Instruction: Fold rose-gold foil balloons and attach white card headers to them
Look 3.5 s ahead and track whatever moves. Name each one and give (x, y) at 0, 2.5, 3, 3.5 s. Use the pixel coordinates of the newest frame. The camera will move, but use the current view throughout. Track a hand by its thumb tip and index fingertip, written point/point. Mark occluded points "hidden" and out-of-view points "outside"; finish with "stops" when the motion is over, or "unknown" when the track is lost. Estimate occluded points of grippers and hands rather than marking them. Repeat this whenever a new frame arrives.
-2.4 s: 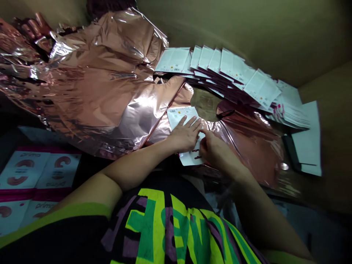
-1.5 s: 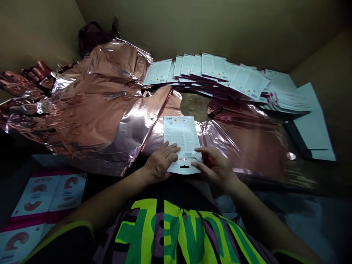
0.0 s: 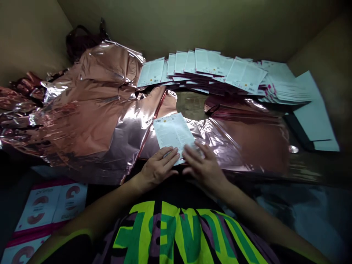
rose-gold foil balloon: (234, 143) (215, 129) (213, 147) (207, 149)
left hand: (174, 166)/(181, 157) (149, 159)/(151, 141) (141, 166)/(161, 155) (150, 169)/(162, 165)
right hand: (182, 167)/(181, 154) (247, 122)/(252, 112) (185, 92)/(192, 88) (166, 87)/(170, 87)

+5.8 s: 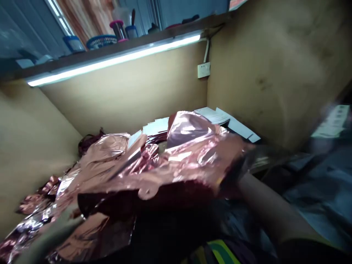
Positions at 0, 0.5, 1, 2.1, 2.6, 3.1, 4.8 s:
rose-gold foil balloon: hidden (165, 172) (168, 181) (172, 170) (173, 169) (178, 161) (166, 190)

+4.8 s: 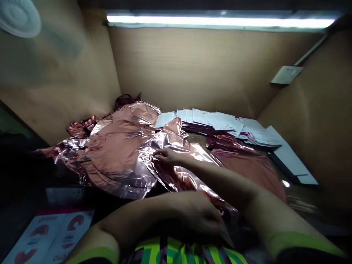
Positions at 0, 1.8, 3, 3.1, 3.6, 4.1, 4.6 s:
rose-gold foil balloon: (190, 176) (224, 195) (230, 177) (214, 183) (203, 166) (208, 171) (213, 170)
right hand: (155, 153)/(152, 155) (255, 214)/(244, 202) (269, 168)/(256, 162) (249, 195)/(237, 190) (229, 173)/(229, 180) (219, 182)/(222, 172) (241, 184)/(235, 183)

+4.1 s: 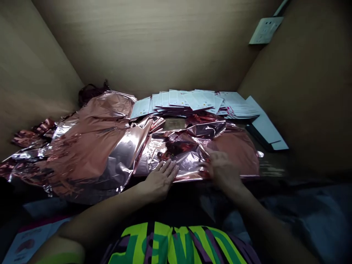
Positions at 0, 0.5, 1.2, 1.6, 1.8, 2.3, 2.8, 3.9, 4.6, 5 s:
rose-gold foil balloon: (184, 155) (186, 155) (186, 151) (181, 152) (178, 155) (179, 155) (183, 161) (178, 163) (172, 156) (176, 168)
left hand: (170, 183)/(179, 168) (168, 166)/(160, 173) (166, 159)/(164, 163) (160, 153)/(159, 147) (166, 162)/(164, 150) (176, 172)/(170, 149) (181, 174)/(187, 168) (171, 176)/(180, 170) (163, 160)/(162, 168) (167, 190)/(172, 169)
right hand: (194, 165)/(198, 154) (214, 164)/(209, 163) (200, 160)/(202, 162) (196, 149)/(199, 153) (186, 149)/(188, 145) (193, 154)/(192, 146) (195, 167)/(186, 159) (196, 178)/(182, 169) (173, 175)/(177, 161) (184, 176)/(176, 166)

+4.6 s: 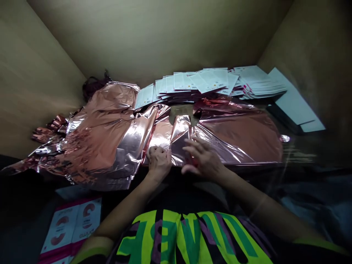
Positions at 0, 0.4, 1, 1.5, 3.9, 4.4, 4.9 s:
rose-gold foil balloon: (179, 145) (184, 157) (188, 141) (185, 144) (197, 112) (187, 108) (188, 115)
white card pouch: (144, 96) (144, 96) (144, 96) (144, 96) (142, 108) (141, 107) (138, 100)
left hand: (170, 149)/(170, 157) (176, 179)/(180, 158) (182, 134)/(178, 136) (179, 137)/(174, 139) (155, 100)/(161, 108) (134, 105)/(140, 108) (145, 90)/(148, 91)
right hand: (181, 164)/(185, 150) (193, 165)/(184, 155) (195, 141)/(194, 131) (185, 138)/(186, 129) (198, 114)/(200, 115) (191, 111)/(189, 108) (196, 117)/(191, 113)

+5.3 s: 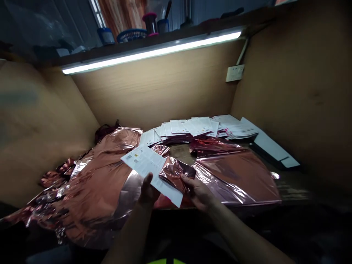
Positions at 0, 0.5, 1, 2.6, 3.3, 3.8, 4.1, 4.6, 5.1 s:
rose-gold foil balloon: (176, 173) (177, 183) (184, 183) hidden hidden hidden hidden hidden hidden
white card pouch: (151, 172) (153, 174) (156, 177) (179, 181) (179, 195) (179, 194) (179, 194) (178, 194) (176, 188)
left hand: (152, 171)/(155, 158) (145, 171)/(164, 162) (146, 170)/(165, 164) unknown
right hand: (179, 175)/(177, 174) (183, 181)/(179, 178) (185, 181)/(181, 178) (172, 207)/(167, 193) (198, 215)/(193, 207) (196, 198)/(188, 187) (196, 201)/(189, 189) (196, 203)/(188, 190) (198, 209)/(192, 206)

